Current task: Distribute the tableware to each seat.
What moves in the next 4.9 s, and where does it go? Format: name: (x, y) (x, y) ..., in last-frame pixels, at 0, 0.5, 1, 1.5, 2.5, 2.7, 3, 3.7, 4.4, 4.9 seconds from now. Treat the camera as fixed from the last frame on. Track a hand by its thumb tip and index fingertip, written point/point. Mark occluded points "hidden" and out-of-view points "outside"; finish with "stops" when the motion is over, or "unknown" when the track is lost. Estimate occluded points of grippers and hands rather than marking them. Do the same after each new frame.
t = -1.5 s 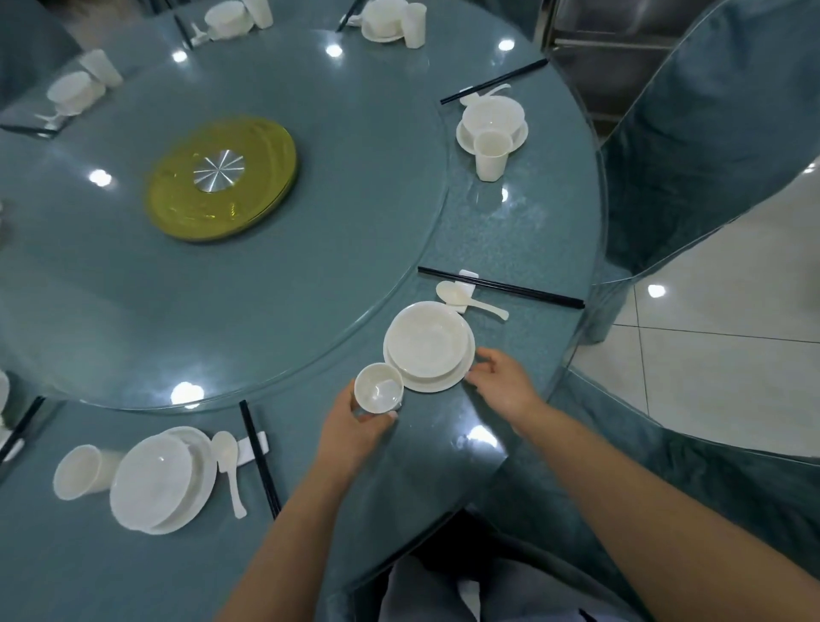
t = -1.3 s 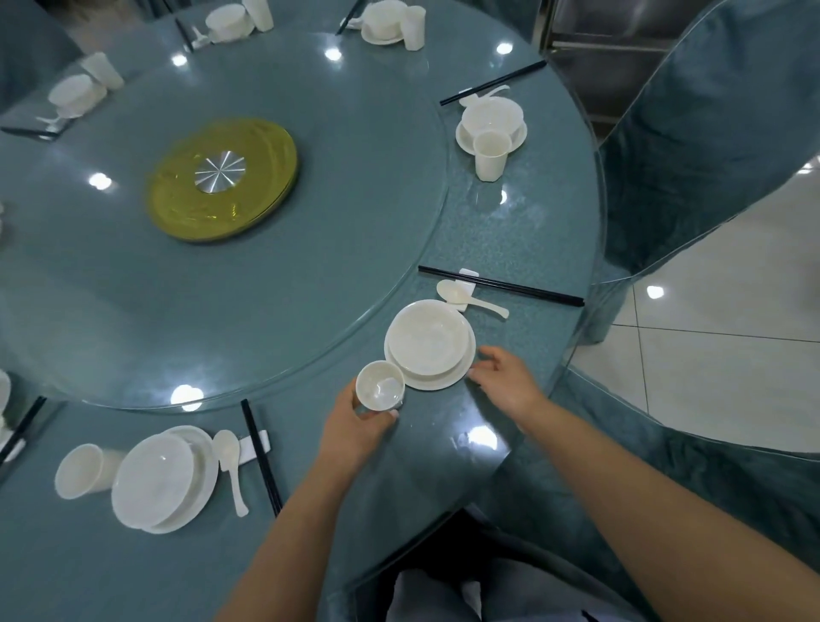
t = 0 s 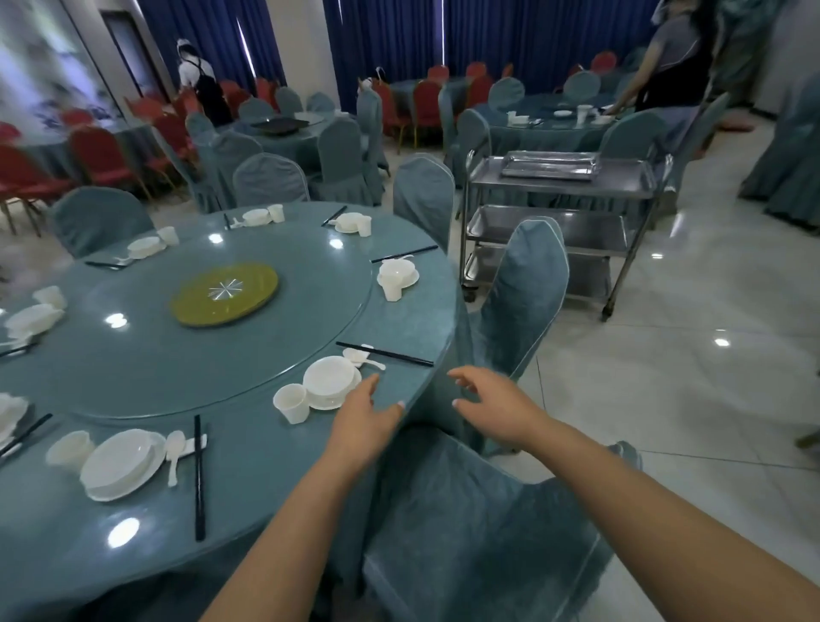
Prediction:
left hand: (403, 402)/(377, 372) (536, 398)/(498, 372) (530, 329)/(498, 319) (515, 298)/(485, 299) (436, 313)/(411, 323) (410, 329)/(396, 334) (390, 346)/(373, 357) (373, 364)/(356, 379) stops
right hand: (454, 398)/(448, 368) (576, 394)/(559, 365) (567, 329)/(552, 311) (547, 287)/(528, 277) (457, 293)/(437, 287) (421, 307)/(403, 303) (390, 323)/(376, 322) (363, 344)/(356, 347) (364, 343)/(358, 346) (389, 344)/(380, 344)

